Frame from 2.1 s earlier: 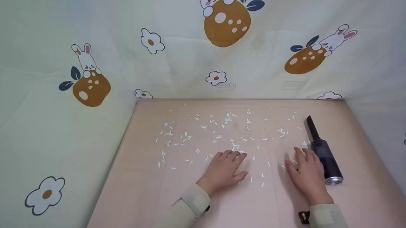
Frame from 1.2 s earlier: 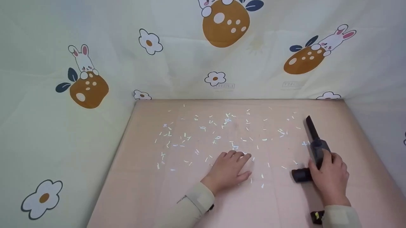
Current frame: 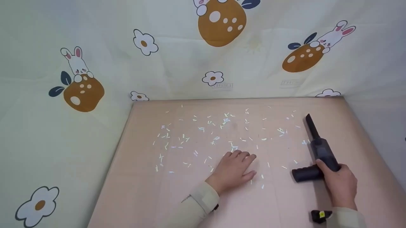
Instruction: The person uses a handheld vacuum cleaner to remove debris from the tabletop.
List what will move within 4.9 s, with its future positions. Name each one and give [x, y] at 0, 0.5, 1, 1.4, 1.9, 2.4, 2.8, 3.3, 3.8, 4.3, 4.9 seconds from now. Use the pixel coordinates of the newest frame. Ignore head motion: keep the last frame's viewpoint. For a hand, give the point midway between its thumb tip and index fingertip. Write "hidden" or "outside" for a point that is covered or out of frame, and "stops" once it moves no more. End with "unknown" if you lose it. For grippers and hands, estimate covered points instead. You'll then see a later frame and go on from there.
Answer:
black handheld vacuum cleaner: [324, 154] [324, 152] [317, 151] [311, 149] [302, 150] [296, 149] [292, 151] [287, 151] [286, 149] stops
left hand: [252, 165] [253, 165] [260, 164] [263, 162] [264, 159] [272, 152] [275, 146] [276, 140] [273, 138] stops
right hand: [328, 164] [329, 161] [324, 159] [319, 158] [307, 158] [302, 157] [297, 158] [291, 158] [293, 157] [280, 161] [281, 164]

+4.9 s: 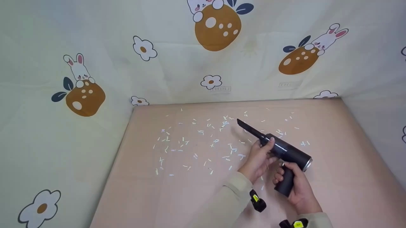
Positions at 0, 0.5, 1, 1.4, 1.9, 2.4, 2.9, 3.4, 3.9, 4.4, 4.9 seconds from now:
black handheld vacuum cleaner: [284, 149] [283, 150] [282, 151] [282, 150] [283, 151] [283, 150] [283, 150] [289, 151] [294, 144] [302, 143] [314, 148]
left hand: [270, 140] [269, 140] [268, 141] [268, 141] [269, 142] [269, 142] [268, 142] [275, 140] [278, 134] [286, 134] [299, 140]
right hand: [279, 165] [279, 165] [276, 164] [279, 167] [280, 169] [282, 169] [282, 167] [285, 166] [291, 160] [301, 159] [312, 163]

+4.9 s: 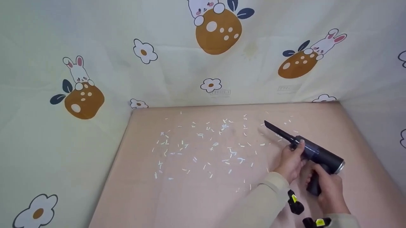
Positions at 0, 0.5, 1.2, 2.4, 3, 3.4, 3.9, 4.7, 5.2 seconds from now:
black handheld vacuum cleaner: [314, 151] [321, 152] [327, 151] [330, 148] [330, 147] [330, 147] [329, 147] [334, 151] [340, 154]
left hand: [299, 143] [311, 147] [317, 148] [321, 146] [321, 147] [321, 145] [319, 145] [323, 151] [329, 152]
right hand: [311, 166] [317, 166] [322, 165] [324, 161] [323, 160] [323, 159] [326, 161] [332, 165] [338, 168]

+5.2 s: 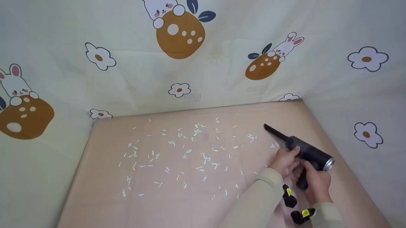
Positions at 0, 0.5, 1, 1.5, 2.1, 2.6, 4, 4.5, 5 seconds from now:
black handheld vacuum cleaner: [306, 150] [312, 147] [322, 151] [332, 153] [335, 156] [332, 157] [328, 160] [326, 163] [321, 164]
left hand: [296, 150] [298, 148] [304, 149] [312, 151] [314, 155] [311, 156] [308, 162] [307, 166] [302, 168]
right hand: [305, 163] [314, 165] [325, 169] [336, 171] [340, 175] [338, 175] [335, 178] [333, 180] [329, 180]

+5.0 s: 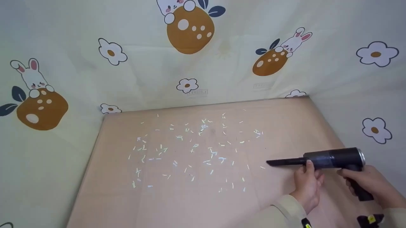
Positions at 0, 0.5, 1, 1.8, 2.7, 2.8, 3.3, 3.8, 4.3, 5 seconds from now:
black handheld vacuum cleaner: [327, 159] [324, 160] [322, 160] [325, 159] [320, 153] [319, 152] [314, 150] [315, 149] [314, 148] [307, 145]
left hand: [308, 162] [307, 164] [303, 164] [305, 160] [301, 153] [300, 152] [295, 148] [294, 147] [295, 146] [290, 143]
right hand: [336, 175] [333, 175] [330, 176] [332, 176] [327, 169] [326, 168] [320, 165] [318, 165] [319, 163] [311, 163]

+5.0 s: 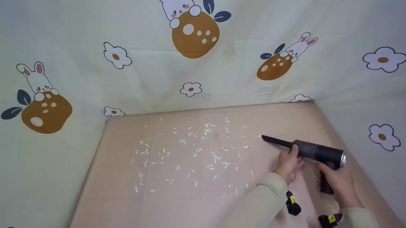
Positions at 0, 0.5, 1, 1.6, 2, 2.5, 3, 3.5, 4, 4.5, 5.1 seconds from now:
black handheld vacuum cleaner: [313, 151] [309, 150] [308, 151] [307, 154] [304, 154] [300, 155] [296, 156] [293, 154] [293, 153] [290, 149] [287, 148]
left hand: [294, 148] [290, 148] [289, 149] [287, 153] [285, 154] [282, 155] [277, 154] [274, 152] [274, 150] [273, 146] [270, 143]
right hand: [317, 170] [312, 169] [314, 169] [312, 170] [310, 173] [306, 174] [302, 174] [298, 172] [295, 173] [292, 168] [286, 164]

